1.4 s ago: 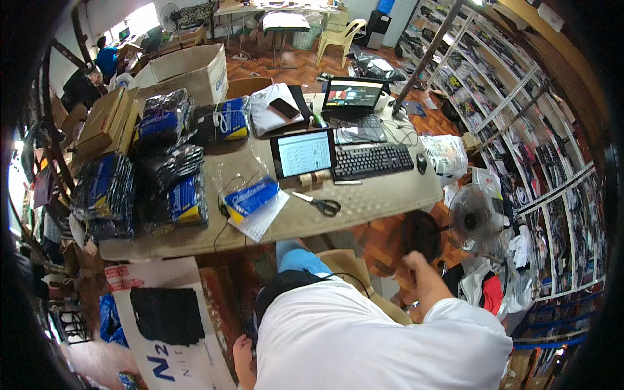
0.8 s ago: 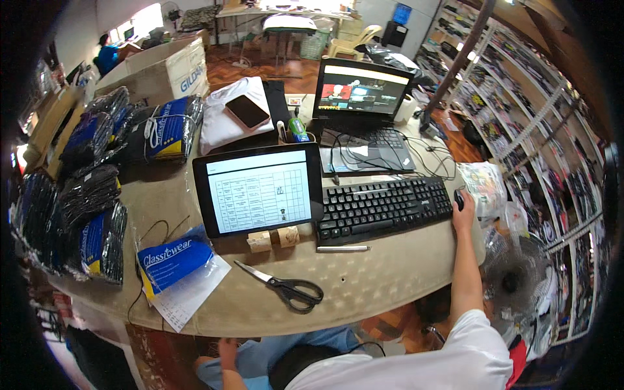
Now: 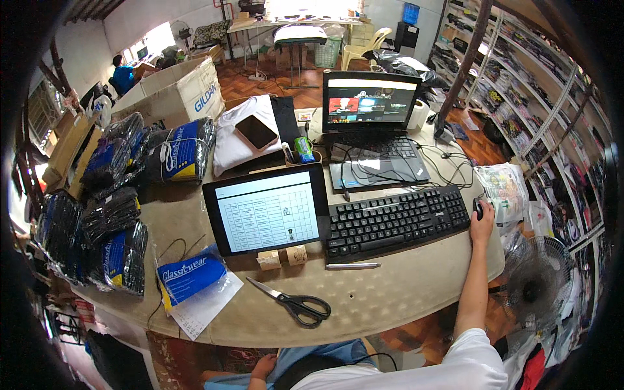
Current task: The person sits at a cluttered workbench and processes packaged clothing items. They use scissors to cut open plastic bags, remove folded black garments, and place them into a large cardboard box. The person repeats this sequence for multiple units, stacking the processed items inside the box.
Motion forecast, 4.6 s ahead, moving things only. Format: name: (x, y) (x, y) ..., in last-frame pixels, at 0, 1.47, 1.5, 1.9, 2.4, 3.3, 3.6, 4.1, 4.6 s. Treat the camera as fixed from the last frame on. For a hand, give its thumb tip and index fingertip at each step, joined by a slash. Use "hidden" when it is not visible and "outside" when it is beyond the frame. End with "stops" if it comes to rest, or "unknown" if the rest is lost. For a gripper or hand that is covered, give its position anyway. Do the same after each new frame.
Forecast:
right hand: (477, 213)/(482, 203) (473, 208)/(482, 198) (471, 206)/(481, 196) (426, 212)/(431, 189) (259, 339)/(249, 323) stops

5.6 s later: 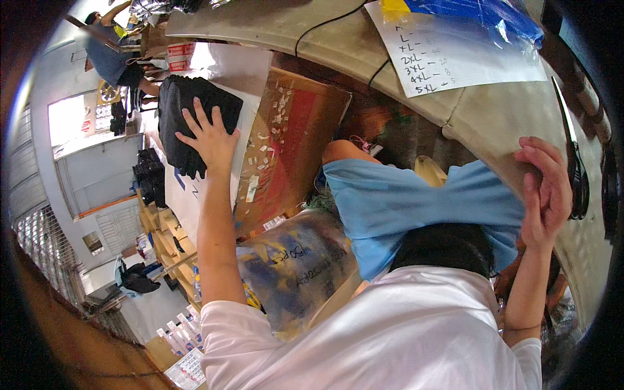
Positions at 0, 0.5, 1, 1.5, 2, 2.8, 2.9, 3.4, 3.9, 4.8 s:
stack of folded black shirts: (198, 122) (198, 122) (202, 116) (204, 209) (175, 197) (177, 211) stops
black-handled scissors: (575, 156) (575, 156) (575, 156) (575, 156) (575, 156) (575, 156) (575, 156) (566, 168) (576, 196) (463, 64)
bundle of packaged black shirts: outside outside outside outside outside outside outside outside (355, 26) (351, 17)
purple tie string: hidden hidden hidden hidden hidden hidden hidden hidden (432, 27) outside
left hand: (235, 131)/(215, 109) (167, 184)/(176, 178) (187, 155)/(205, 140) (191, 251)/(199, 246) (144, 179)/(143, 172) outside outside (284, 1)/outside (432, 76)/outside outside
right hand: (530, 173)/(529, 148) (416, 207)/(396, 165) (201, 75)/(212, 79) (194, 186)/(212, 179) (208, 169)/(214, 160) (466, 104)/(466, 58) (531, 159)/(540, 129) (571, 213)/(580, 188) (563, 231)/(582, 210) (503, 88)/(444, 65)

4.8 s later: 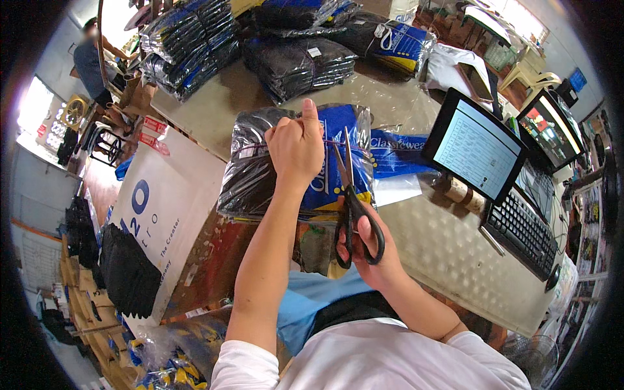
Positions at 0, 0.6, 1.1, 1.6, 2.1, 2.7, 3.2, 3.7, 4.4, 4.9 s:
black-handled scissors: (352, 202) (340, 192) (443, 235) (450, 238) stops
purple tie string: (330, 142) (266, 147) (291, 169) (256, 162) (145, 68) (170, 337) stops
folded black shirt: hidden hidden hidden hidden hidden hidden (302, 181) (252, 339) (272, 321) (280, 319)
clear and blue Classicwear bag: hidden hidden hidden hidden hidden hidden (312, 185) (262, 347) (281, 319) (289, 318)
left hand: (309, 102)/(318, 140) (307, 108)/(314, 143) (287, 146)/(279, 130) (240, 128)/(241, 117) (137, 47)/(140, 50) (146, 368)/(141, 363) (272, 214)/(242, 205) (238, 350)/(205, 328) (280, 328)/(285, 316) (279, 324)/(279, 315)
right hand: (364, 215)/(342, 203) (345, 204)/(329, 205) (446, 264)/(449, 238) (378, 245)/(387, 205) (339, 221)/(333, 181) (349, 212)/(346, 174) (370, 263)/(358, 249) (281, 327)/(259, 301) (305, 313)/(298, 308) (313, 309)/(308, 305)

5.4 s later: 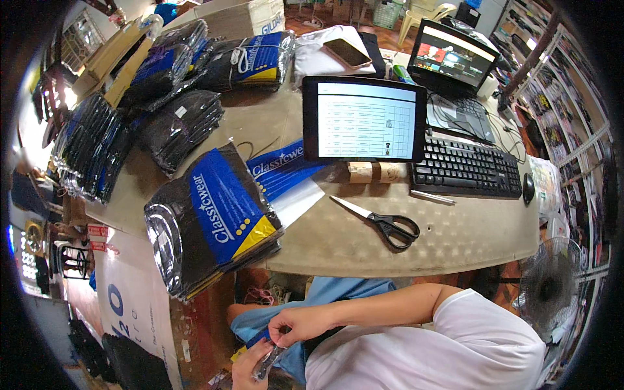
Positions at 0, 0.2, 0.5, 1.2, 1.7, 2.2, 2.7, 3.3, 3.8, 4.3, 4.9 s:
folded black shirt: (263, 359) (270, 363) (272, 363) (272, 361) (266, 338) (141, 343) (147, 307) stops
clear and blue Classicwear bag: (265, 355) (273, 354) (278, 352) (220, 370) (224, 367) (384, 211) (417, 150) (363, 217) (314, 272) stops
folded black shirt: hidden hidden hidden hidden hidden hidden hidden (118, 333) (268, 376) (262, 363) (268, 358)
clear and blue Classicwear bag: hidden hidden hidden hidden hidden hidden hidden (125, 332) (266, 372) (263, 362) (270, 357)
left hand: (265, 361)/(266, 349) (274, 361)/(275, 350) (271, 363)/(265, 353) outside/(206, 386) outside/(214, 387) outside/(113, 380) (179, 260)/(165, 261) outside/(87, 379) (262, 376)/(248, 369) (257, 379)/(251, 351) (257, 372)/(257, 353)
right hand: (279, 347)/(278, 347) (289, 348)/(286, 346) (282, 345)/(287, 347) (281, 325)/(271, 313) (281, 315)/(285, 307) (444, 165)/(445, 162) (490, 217)/(489, 199) (372, 240)/(366, 213) (274, 361)/(260, 359) (273, 337)/(268, 341) (288, 343)/(277, 344)

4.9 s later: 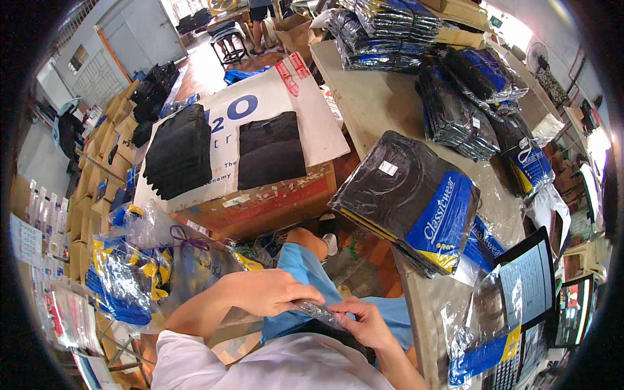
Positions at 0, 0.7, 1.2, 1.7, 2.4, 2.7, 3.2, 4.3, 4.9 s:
folded black shirt: (314, 310) (298, 293) (312, 297) (242, 266) (223, 229) (242, 163) (266, 145) (274, 147) (274, 147)
clear and blue Classicwear bag: (317, 312) (304, 300) (322, 299) (269, 247) (382, 270) (471, 317) (494, 332) (488, 329) (493, 330)
folded black shirt: hidden hidden hidden hidden hidden hidden hidden (413, 196) (240, 215)
clear and blue Classicwear bag: hidden hidden hidden hidden hidden hidden hidden (416, 199) (247, 214)
left hand: (297, 308)/(323, 302) (291, 307)/(330, 307) (296, 301)/(277, 280) (178, 270)/(212, 260) (161, 246)/(155, 218) (199, 171)/(207, 142) (264, 159)/(274, 135) (358, 194)/(351, 177) (169, 235)/(167, 212)
right hand: (336, 319)/(328, 310) (333, 315)/(330, 306) (368, 307)/(373, 306) (354, 290)/(339, 263) (468, 281)/(468, 269) (532, 328)/(539, 323) (521, 370)/(525, 370) (496, 336)/(500, 330) (377, 299)/(387, 283)

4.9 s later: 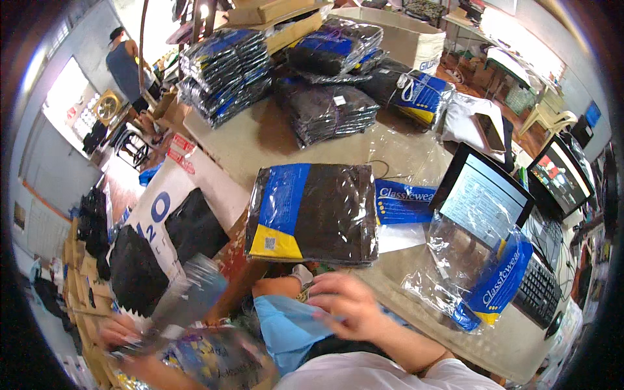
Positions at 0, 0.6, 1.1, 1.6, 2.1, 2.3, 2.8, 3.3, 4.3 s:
folded black shirt: (175, 307) (281, 342) (259, 339) (179, 304) (242, 317) (257, 313) (252, 307) (164, 237) (194, 231)
clear and blue Classicwear bag: (179, 304) (285, 341) (272, 334) (187, 302) (269, 311) (285, 306) (361, 272) (457, 243) (482, 258)
left hand: (141, 341)/(133, 327) (268, 353)/(276, 338) (257, 345)/(246, 328) (232, 344)/(225, 332) (197, 333)/(209, 326) (207, 329)/(219, 323) (210, 314)/(201, 296) (145, 213)/(144, 198) (266, 252)/(254, 213)
right hand: (316, 315)/(311, 300) (298, 334)/(291, 333) (303, 325)/(298, 323) (305, 316)/(297, 296) (325, 297)/(319, 291) (343, 286)/(336, 289) (419, 257)/(429, 251) (506, 244)/(511, 237) (524, 268)/(534, 253)

